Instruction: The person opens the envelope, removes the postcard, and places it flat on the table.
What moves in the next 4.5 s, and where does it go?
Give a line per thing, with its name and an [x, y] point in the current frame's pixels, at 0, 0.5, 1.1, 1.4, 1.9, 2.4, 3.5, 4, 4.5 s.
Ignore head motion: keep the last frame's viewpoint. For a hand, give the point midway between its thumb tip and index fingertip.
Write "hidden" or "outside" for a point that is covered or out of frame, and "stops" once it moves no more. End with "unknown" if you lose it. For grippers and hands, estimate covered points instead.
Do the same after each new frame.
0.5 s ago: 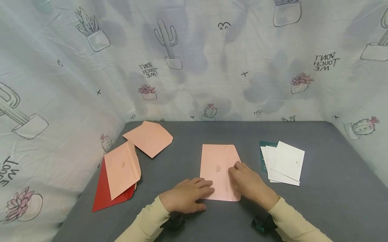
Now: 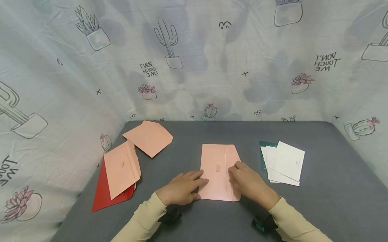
right hand: [230, 178] [226, 178] [226, 177] [225, 177] [221, 172] [221, 167] [222, 178] stops

